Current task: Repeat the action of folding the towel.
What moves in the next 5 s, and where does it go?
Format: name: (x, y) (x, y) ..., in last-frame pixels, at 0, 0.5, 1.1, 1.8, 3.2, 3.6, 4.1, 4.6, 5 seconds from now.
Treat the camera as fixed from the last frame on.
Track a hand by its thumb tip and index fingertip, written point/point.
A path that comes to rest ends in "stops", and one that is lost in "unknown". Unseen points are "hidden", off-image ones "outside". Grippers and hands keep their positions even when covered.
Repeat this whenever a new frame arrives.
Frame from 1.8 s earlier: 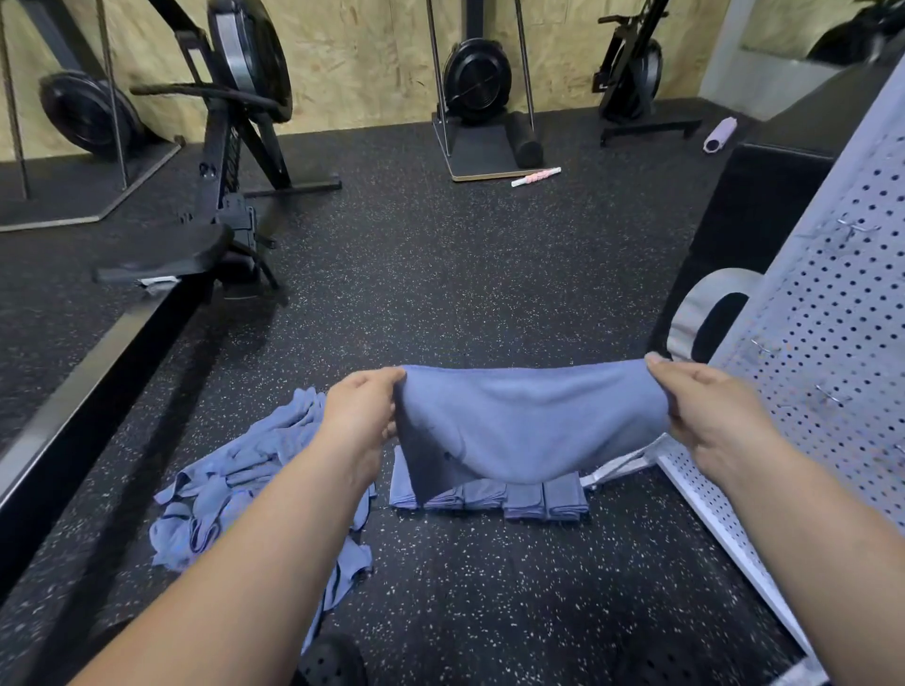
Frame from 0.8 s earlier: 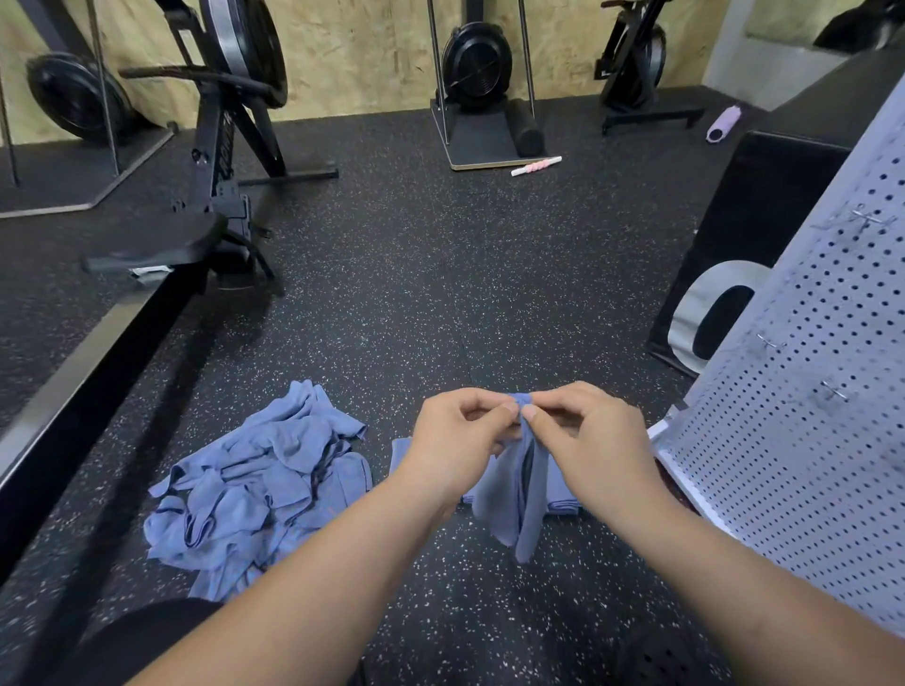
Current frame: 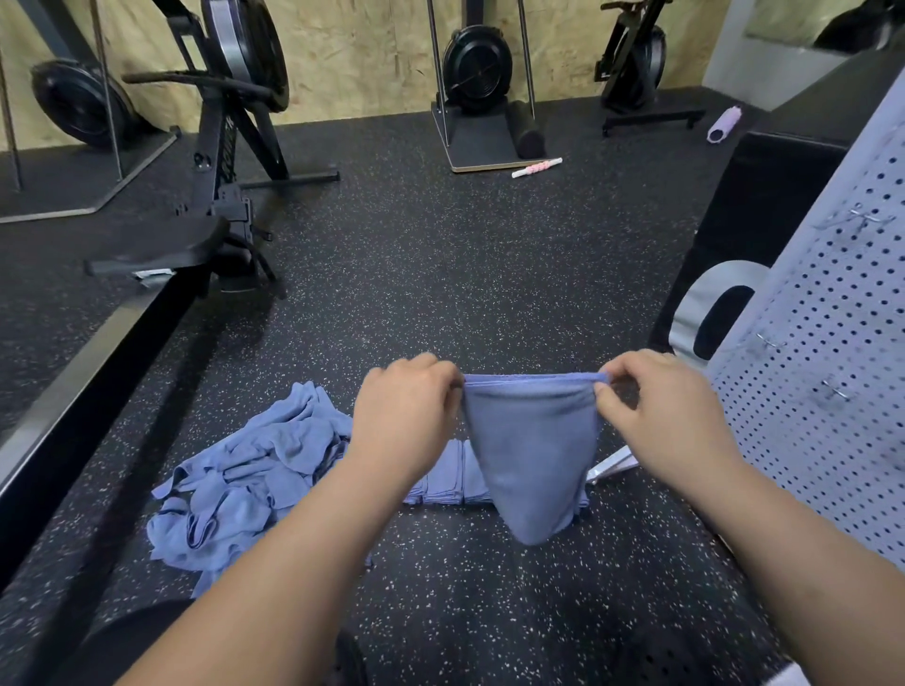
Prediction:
blue towel: (532, 446) (523, 436) (550, 474) (496, 396) (508, 475) (531, 443) (543, 429) (544, 394) (537, 419)
left hand: (455, 381)/(457, 383) (451, 384)/(454, 382) (522, 408)/(523, 400) (382, 327)/(390, 319) (512, 402)/(513, 412) (467, 354)/(458, 373) (451, 392)/(440, 379) (399, 322)/(400, 335) (412, 381)/(391, 353)
right hand: (598, 387)/(599, 387) (601, 387)/(599, 388) (543, 418)/(543, 398) (596, 417)/(597, 400) (553, 436)/(561, 422) (589, 395)/(600, 384) (649, 375)/(659, 372) (685, 318)/(675, 340) (645, 382)/(670, 326)

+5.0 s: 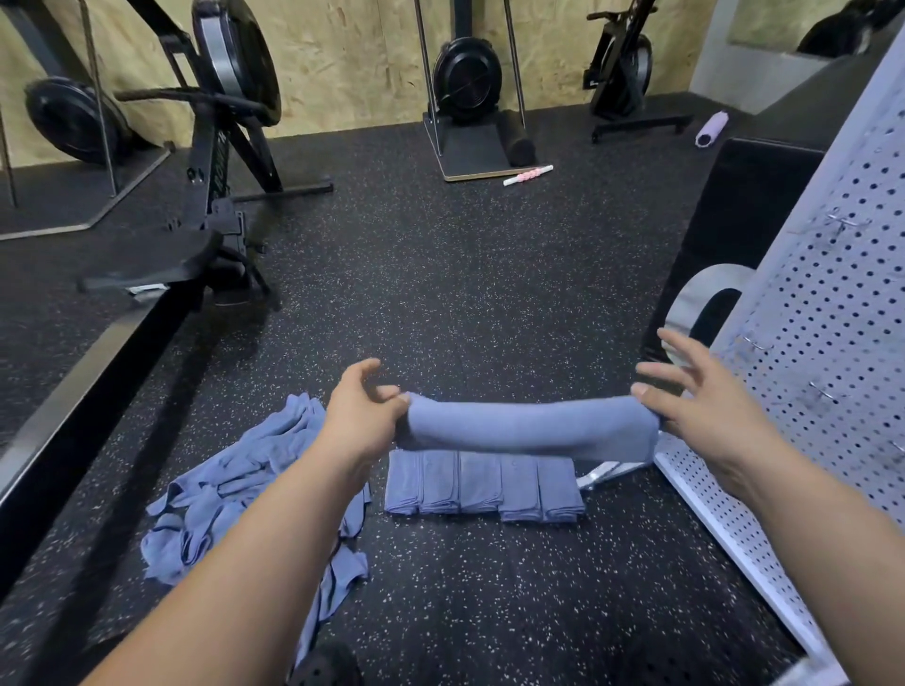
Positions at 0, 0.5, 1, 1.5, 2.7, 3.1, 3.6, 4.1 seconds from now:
blue towel: (527, 427) (524, 404) (529, 401) (530, 398) (531, 435) (525, 408) (557, 384) (556, 428)
left hand: (402, 392)/(382, 365) (421, 382)/(414, 349) (404, 387)/(414, 377) (404, 363)/(407, 397) (467, 397)/(461, 415) (512, 398)/(513, 409) (528, 396)/(520, 388) (542, 409)/(517, 394)
right hand: (633, 389)/(656, 332) (619, 407)/(624, 353) (626, 381)/(628, 386) (637, 350)/(625, 388) (594, 400)/(605, 409) (533, 447)/(518, 418) (581, 374)/(591, 343) (573, 436)/(586, 382)

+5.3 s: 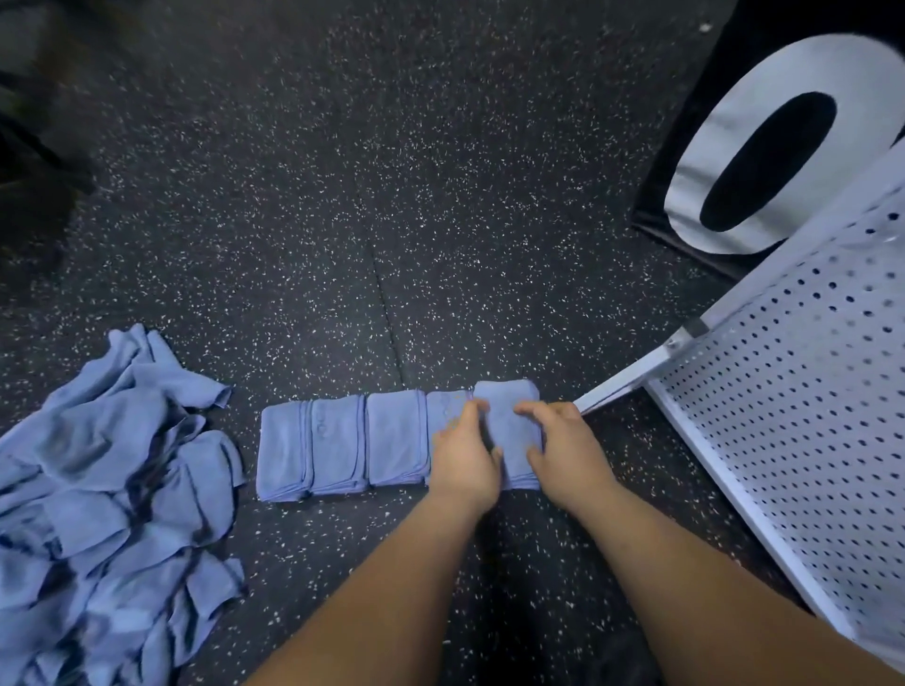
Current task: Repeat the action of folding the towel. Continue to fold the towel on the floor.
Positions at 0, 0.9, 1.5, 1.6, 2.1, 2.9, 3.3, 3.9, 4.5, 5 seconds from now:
left hand: (493, 450)/(487, 410) (446, 484)/(418, 427) (45, 670)/(2, 617) (17, 679)/outside (55, 635)/(23, 583) outside unknown
right hand: (539, 451)/(517, 411) (472, 447)/(473, 399) (143, 582)/(141, 502) (108, 589)/(103, 511) (98, 605)/(85, 544) outside unknown

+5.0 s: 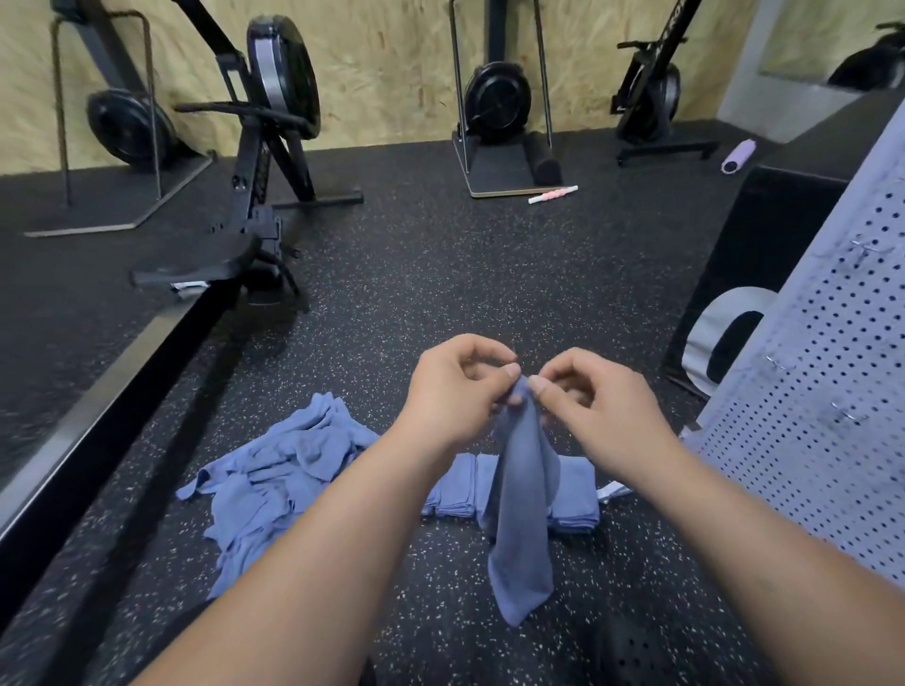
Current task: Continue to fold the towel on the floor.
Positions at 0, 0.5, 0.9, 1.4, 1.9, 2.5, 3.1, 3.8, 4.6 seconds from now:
blue towel: (520, 502) (517, 494) (523, 496) (539, 424) (551, 436) (527, 439) (568, 483) (527, 383) (533, 471)
left hand: (512, 372)/(510, 366) (507, 385)/(519, 372) (518, 374)/(516, 378) (468, 321)/(470, 326) (501, 371)/(501, 346) (505, 338)/(511, 336) (544, 401)/(540, 404) (452, 343)/(449, 337) (546, 385)/(547, 356)
right hand: (532, 385)/(542, 387) (533, 396)/(536, 383) (539, 397)/(542, 393) (609, 379)/(603, 380) (580, 382)/(573, 380) (564, 408)/(568, 409) (552, 400)/(555, 402) (622, 350)/(614, 342) (559, 391)/(567, 373)

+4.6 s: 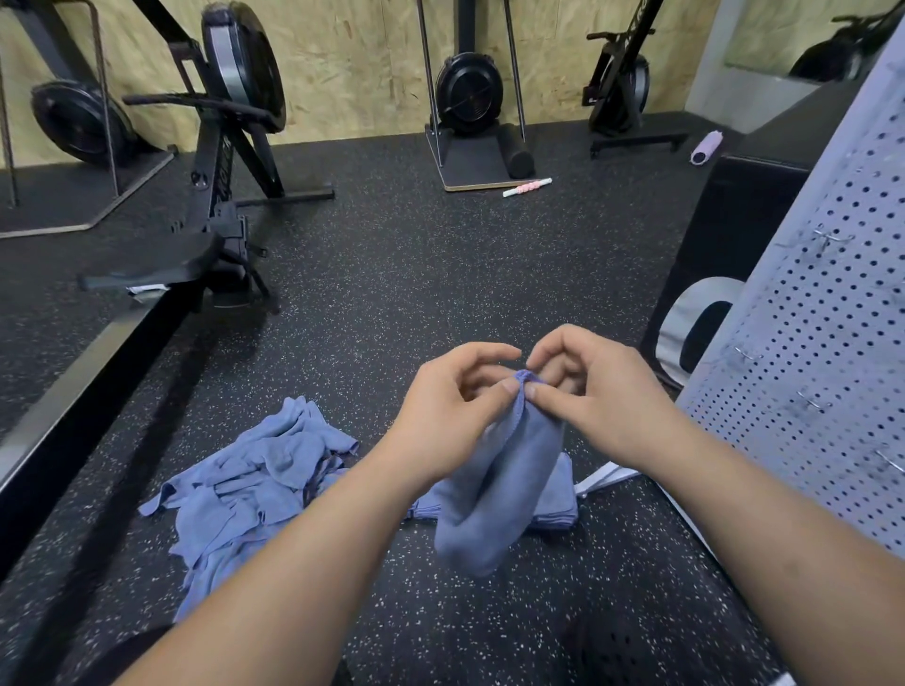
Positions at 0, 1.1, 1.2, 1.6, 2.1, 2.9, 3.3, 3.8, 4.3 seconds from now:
blue towel: (502, 478) (503, 407) (497, 395) (493, 408) (498, 394) (531, 432) (523, 436) (521, 463) (506, 475)
left hand: (513, 387)/(514, 357) (391, 330)/(387, 334) (392, 334)/(386, 338) (380, 333)/(377, 337) (367, 338)/(368, 340) (415, 359)/(414, 366) (485, 378)/(485, 382) (497, 386)/(501, 388) (491, 395)/(512, 392)
right hand: (527, 393)/(534, 375) (608, 376)/(613, 375) (614, 370)/(619, 370) (623, 346)/(619, 340) (613, 324)/(618, 324) (629, 328)/(630, 349) (543, 365)/(540, 365) (513, 384)/(512, 380) (509, 402)/(519, 390)

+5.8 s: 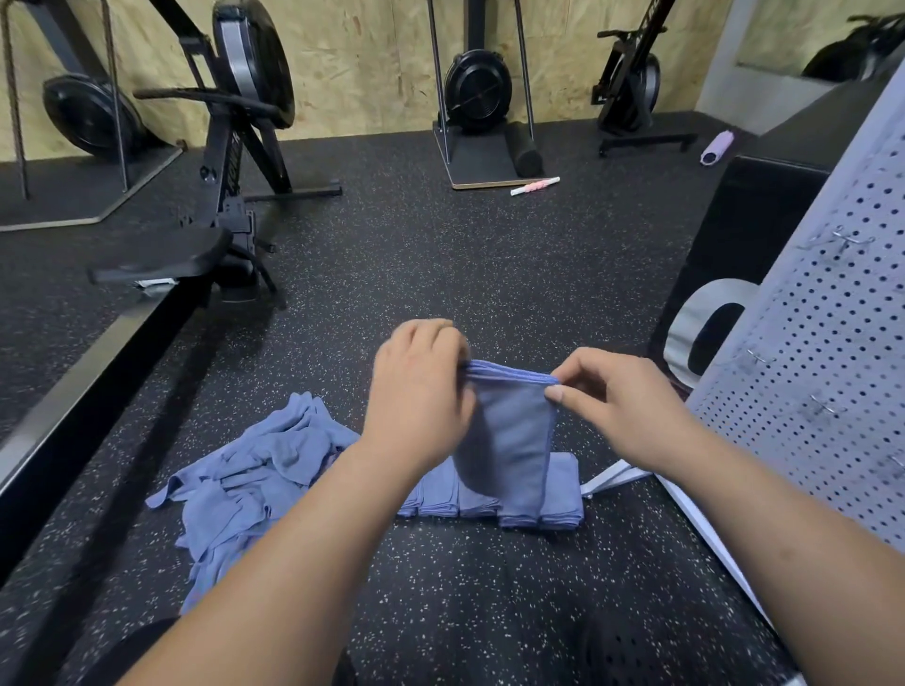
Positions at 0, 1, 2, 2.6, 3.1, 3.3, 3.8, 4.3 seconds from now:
blue towel: (506, 436) (486, 398) (520, 393) (530, 384) (535, 366) (539, 355) (536, 354) (537, 393)
left hand: (464, 383)/(463, 356) (379, 311)/(380, 316) (408, 358)/(379, 325) (434, 386)/(446, 338) (415, 358)/(422, 352) (415, 334)/(411, 330) (420, 342)/(417, 336) (443, 364)/(430, 374)
right hand: (550, 395)/(554, 396) (581, 419)/(587, 418) (620, 366)/(638, 336) (624, 396)/(616, 355) (638, 350)/(640, 358) (647, 326)/(639, 334) (648, 362)/(644, 328) (630, 387)/(639, 387)

